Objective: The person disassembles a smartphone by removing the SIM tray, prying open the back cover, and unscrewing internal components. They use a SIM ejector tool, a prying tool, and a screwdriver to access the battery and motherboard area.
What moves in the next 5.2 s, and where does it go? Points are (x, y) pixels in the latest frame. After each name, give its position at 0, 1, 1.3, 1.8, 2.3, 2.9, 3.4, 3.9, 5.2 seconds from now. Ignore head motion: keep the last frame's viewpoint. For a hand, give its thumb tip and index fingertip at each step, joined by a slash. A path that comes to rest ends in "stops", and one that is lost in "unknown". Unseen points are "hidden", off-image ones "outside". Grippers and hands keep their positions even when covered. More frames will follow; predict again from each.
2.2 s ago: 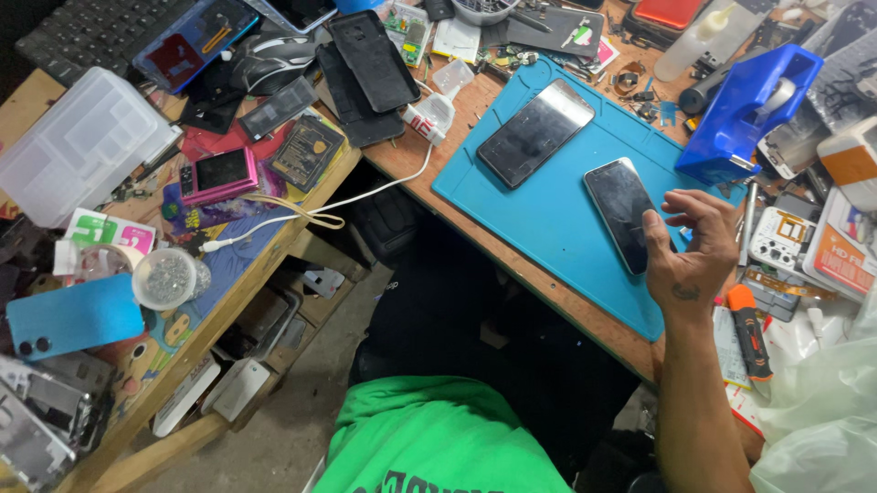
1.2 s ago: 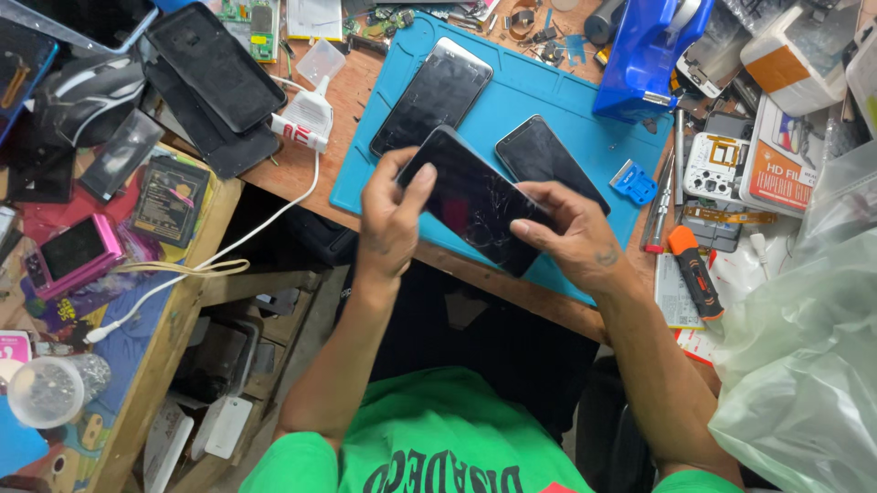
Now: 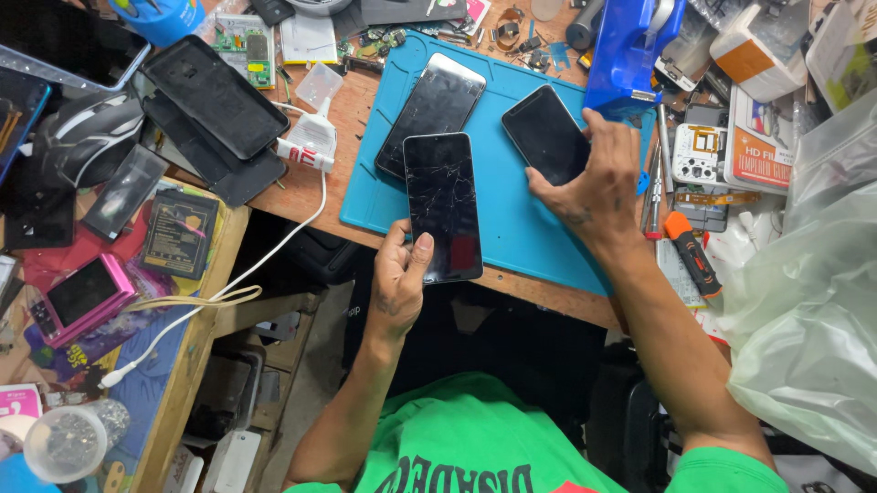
cracked-screen smartphone: (443, 207) (441, 203) (441, 205) (431, 206) (433, 209) (465, 187) (523, 188) (539, 214) (544, 207)
glossy black smartphone: (554, 140) (642, 91) (560, 108) (527, 84) (522, 82) (516, 87) (523, 91) stops
left hand: (429, 234)/(436, 224) (428, 232)/(434, 221) (428, 232)/(434, 222) (432, 239)/(431, 222) (432, 240)/(432, 222) (470, 225)/(465, 205) (546, 250)/(525, 184) (533, 174)/(533, 163) (529, 174)/(530, 174)
right hand: (535, 171)/(585, 111) (586, 119)/(660, 85) (529, 136)/(587, 87) (503, 107)/(556, 54) (502, 109)/(549, 56) (498, 112)/(541, 71) (525, 221)/(529, 153) (539, 248)/(537, 168) (531, 253)/(555, 158)

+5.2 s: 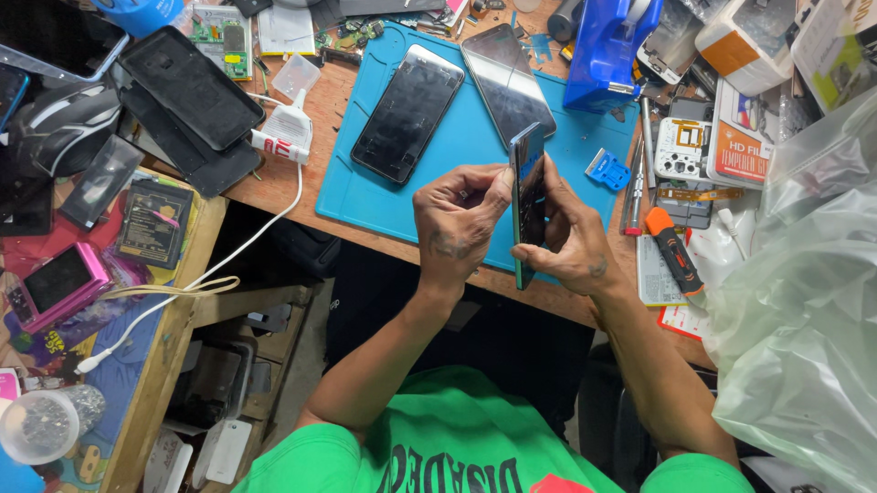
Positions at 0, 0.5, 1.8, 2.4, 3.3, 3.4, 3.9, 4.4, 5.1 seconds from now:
cracked-screen smartphone: (528, 205) (531, 198) (541, 194) (543, 192) (548, 195) (547, 194) (545, 195) (540, 205) (536, 208)
small black SIM tray: hidden hidden hidden hidden (469, 179) (432, 185) (340, 179) (347, 188) (347, 188)
left hand: (509, 173)/(511, 172) (506, 168)/(506, 169) (506, 166)/(506, 167) (508, 171)/(503, 177) (457, 178)/(460, 171) (417, 183)/(415, 177) (340, 186)/(327, 193) (462, 191)/(452, 145) (513, 191)/(513, 135)
right hand: (515, 252)/(543, 154) (509, 246)/(556, 146) (516, 238)/(573, 144) (517, 234)/(587, 147) (517, 236)/(587, 149) (518, 235)/(587, 149) (514, 235)/(581, 148) (520, 245)/(556, 153) (518, 251)/(553, 153)

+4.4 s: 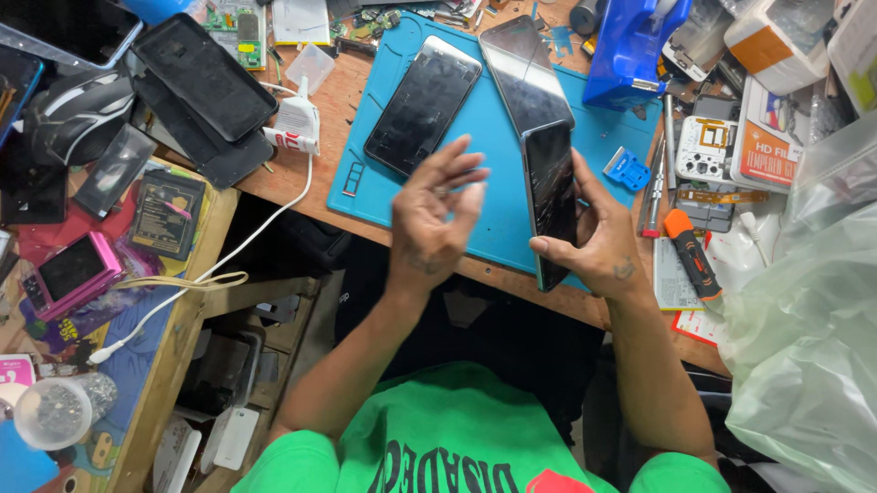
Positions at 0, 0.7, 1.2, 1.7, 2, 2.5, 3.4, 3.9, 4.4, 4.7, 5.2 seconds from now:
cracked-screen smartphone: (551, 203) (547, 206) (545, 206) (544, 207) (543, 213) (539, 236) (532, 261) (539, 265) (545, 205) (564, 176) (569, 188)
left hand: (473, 187)/(464, 140) (525, 188)/(527, 130) (520, 183)/(523, 140) (501, 184)/(507, 171) (495, 199)/(499, 190) (502, 219)/(523, 194) (496, 231)/(510, 230) (509, 256)/(511, 252) (495, 245)/(512, 221) (515, 248)/(525, 212) (537, 239)/(544, 196)
right hand: (530, 242)/(570, 149) (527, 249)/(567, 149) (522, 254)/(566, 147) (525, 262)/(564, 151) (542, 268)/(560, 158) (538, 281)/(537, 187) (538, 299)/(518, 217) (564, 285)/(520, 233) (573, 236)/(564, 180) (564, 260)/(602, 167) (534, 272)/(582, 170)

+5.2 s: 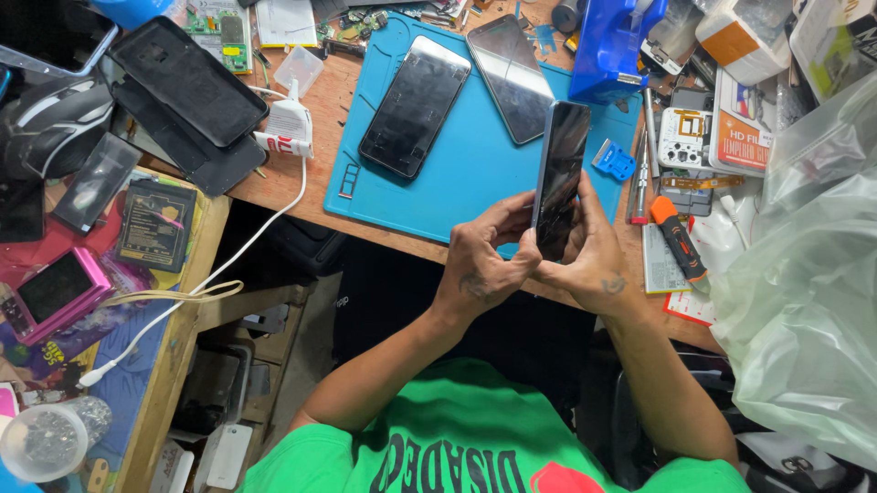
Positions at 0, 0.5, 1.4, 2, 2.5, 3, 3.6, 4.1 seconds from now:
cracked-screen smartphone: (560, 182) (551, 193) (544, 198) (529, 210) (527, 214) (535, 226) (547, 239) (540, 248)
left hand: (533, 233)/(537, 190) (523, 211)/(524, 199) (515, 199)/(519, 174) (492, 186)/(502, 174) (485, 191)/(493, 154) (480, 212)/(492, 192) (493, 232)/(510, 213) (494, 225)/(508, 213)
right hand: (530, 266)/(570, 164) (517, 279)/(564, 170) (522, 282)/(572, 173) (516, 291)/(559, 180) (525, 296)/(564, 181) (552, 294)/(561, 189) (561, 280)/(550, 204) (565, 284)/(540, 211)

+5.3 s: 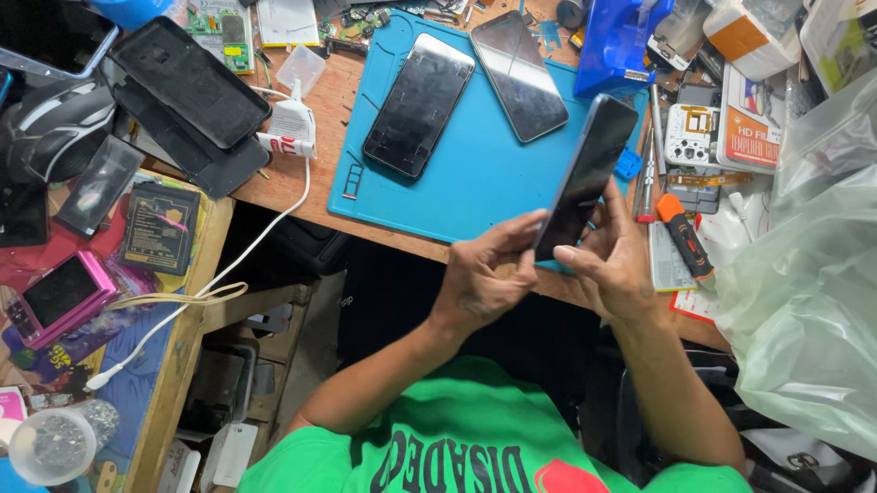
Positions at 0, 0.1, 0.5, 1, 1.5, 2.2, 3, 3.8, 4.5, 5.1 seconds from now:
cracked-screen smartphone: (585, 178) (588, 186) (581, 190) (578, 195) (568, 202) (560, 211) (558, 210) (620, 207) (609, 221) (570, 223)
blue phone back cover: hidden hidden hidden hidden hidden hidden hidden (587, 207) (587, 214) (560, 220)
left hand: (536, 252)/(541, 206) (543, 257)/(546, 210) (545, 246)/(546, 221) (546, 239)/(553, 194) (536, 222)/(544, 204) (534, 188)/(538, 152) (516, 177)/(521, 156) (602, 322)/(592, 208) (578, 314)/(587, 213) (572, 217)/(562, 156)
right hand: (559, 257)/(592, 164) (554, 264)/(591, 167) (549, 272)/(596, 172) (541, 275)/(588, 169) (533, 284)/(583, 173) (529, 276)/(575, 179) (535, 276)/(575, 178) (609, 246)/(577, 206) (606, 256)/(563, 217) (548, 265)/(559, 187)

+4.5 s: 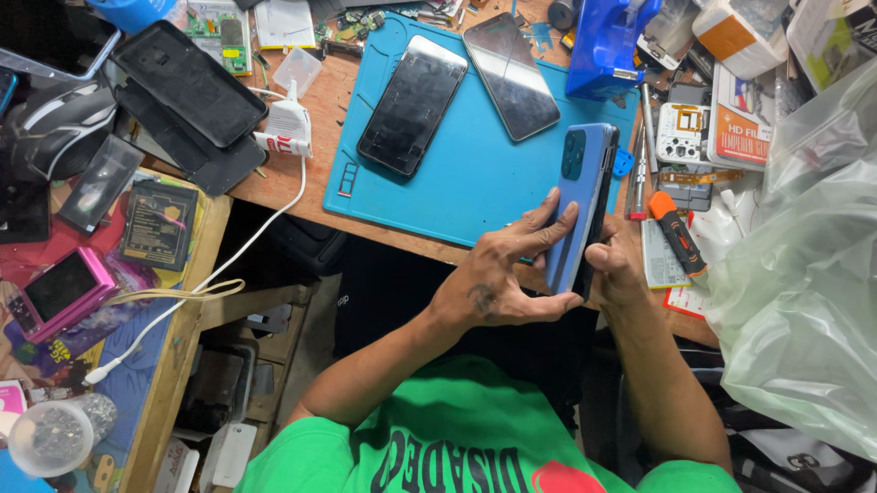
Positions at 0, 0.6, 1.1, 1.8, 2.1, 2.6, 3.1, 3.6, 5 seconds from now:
cracked-screen smartphone: (600, 215) (562, 218) (557, 216) (563, 209) (561, 211) (552, 211) (543, 215) stops
blue phone back cover: (578, 208) (550, 214) (534, 205) (514, 206) (521, 205) (506, 196) (513, 192) (502, 195) (492, 197)
left hand: (570, 307)/(578, 207) (562, 210)/(552, 151) (536, 195)/(544, 155) (507, 179)/(522, 152) (524, 193)/(517, 147) (508, 181)/(508, 149) (519, 175)/(506, 155) (521, 173)/(518, 162) (484, 197)/(476, 151)
right hand: (598, 250)/(556, 212) (541, 260)/(553, 184) (549, 261)/(544, 201) (597, 227)/(551, 216) (594, 221)/(548, 205) (581, 207)/(544, 202) (558, 219)/(545, 199) (542, 244)/(574, 192) (580, 188)/(583, 183)

